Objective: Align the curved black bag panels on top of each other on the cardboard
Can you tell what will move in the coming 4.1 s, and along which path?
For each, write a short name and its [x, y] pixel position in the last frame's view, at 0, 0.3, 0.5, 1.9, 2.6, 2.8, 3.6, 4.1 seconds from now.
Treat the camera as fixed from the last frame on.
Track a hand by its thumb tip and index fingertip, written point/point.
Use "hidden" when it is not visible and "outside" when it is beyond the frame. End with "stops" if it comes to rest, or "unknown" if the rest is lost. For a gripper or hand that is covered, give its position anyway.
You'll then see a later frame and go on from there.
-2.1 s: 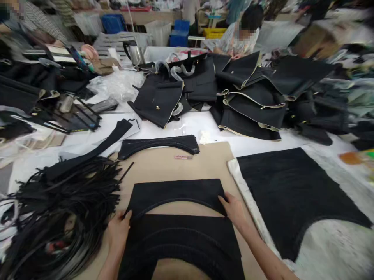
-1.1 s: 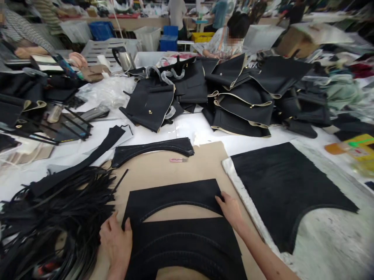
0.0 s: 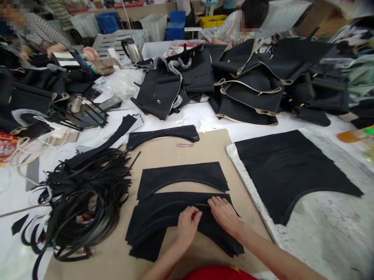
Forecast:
curved black bag panel: [184, 200] [178, 199] [183, 201] [182, 176] [187, 175] [187, 175] [181, 176] [181, 174]
left hand: [201, 211]/[202, 215] [195, 203]/[198, 205] [194, 204]/[200, 201] [145, 189]/[143, 193] [143, 190]/[141, 195] [142, 190]/[140, 195] [143, 190]/[140, 193] [156, 189]/[156, 184]
right hand: [215, 206]/[210, 206] [205, 215]/[205, 210] [215, 208]/[222, 199] [221, 176]/[224, 170] [218, 175]/[222, 169] [217, 175]/[221, 170] [221, 175]/[223, 169] [221, 175]/[220, 175]

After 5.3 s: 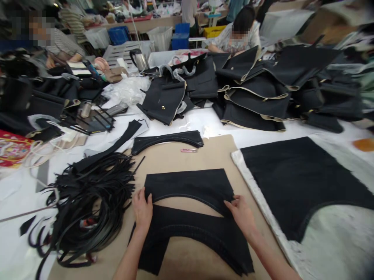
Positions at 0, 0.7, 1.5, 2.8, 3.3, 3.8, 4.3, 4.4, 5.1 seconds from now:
left hand: [150, 194]/[146, 188] [152, 196]/[152, 190] [156, 201]/[157, 195] [154, 203]/[157, 198] [154, 203]/[157, 198] [155, 205]/[158, 199] [158, 200]/[157, 194] [158, 198]/[158, 190] [160, 197]/[161, 188]
right hand: [228, 199]/[233, 198] [222, 182]/[224, 184] [222, 183]/[225, 185] [222, 184]/[224, 184] [224, 184]/[226, 186] [224, 184]/[224, 185] [224, 184]/[225, 183] stops

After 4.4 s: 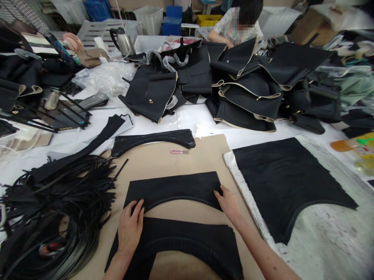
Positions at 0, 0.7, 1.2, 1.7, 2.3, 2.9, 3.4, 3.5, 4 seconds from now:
left hand: [143, 211]/[142, 201] [146, 209]/[147, 198] [146, 209]/[149, 198] [135, 211]/[138, 201] [137, 211]/[138, 201] [149, 216]/[150, 207] [192, 254]/[196, 247] stops
right hand: [217, 191]/[218, 188] [218, 192]/[220, 188] [199, 200]/[193, 191] [208, 209]/[201, 197] [215, 209]/[205, 198] [219, 214]/[212, 205] [216, 261]/[209, 250] [215, 263]/[209, 251] [214, 257]/[207, 251]

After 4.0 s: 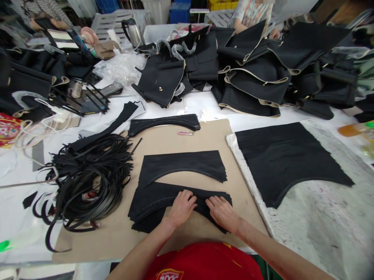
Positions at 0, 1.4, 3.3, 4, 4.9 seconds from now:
curved black bag panel: [183, 193] [184, 200] [189, 190] [185, 164] [183, 165]
left hand: [196, 206]/[197, 201] [191, 203]/[195, 195] [135, 205]/[135, 196] [144, 175]/[141, 178] [146, 173]/[142, 180]
right hand: [213, 208]/[207, 205] [216, 190]/[214, 189] [229, 184]/[224, 185] [214, 166]/[218, 169] [221, 165]/[225, 170]

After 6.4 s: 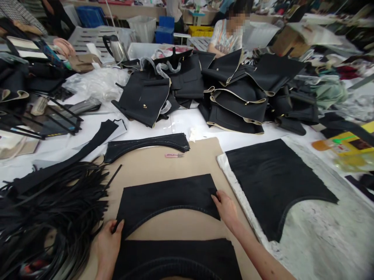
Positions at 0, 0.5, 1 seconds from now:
left hand: [121, 220]/[118, 224] [121, 220]/[118, 223] [118, 213]/[111, 211]
right hand: [215, 196]/[217, 200] [214, 196]/[217, 200] [210, 190]/[214, 184]

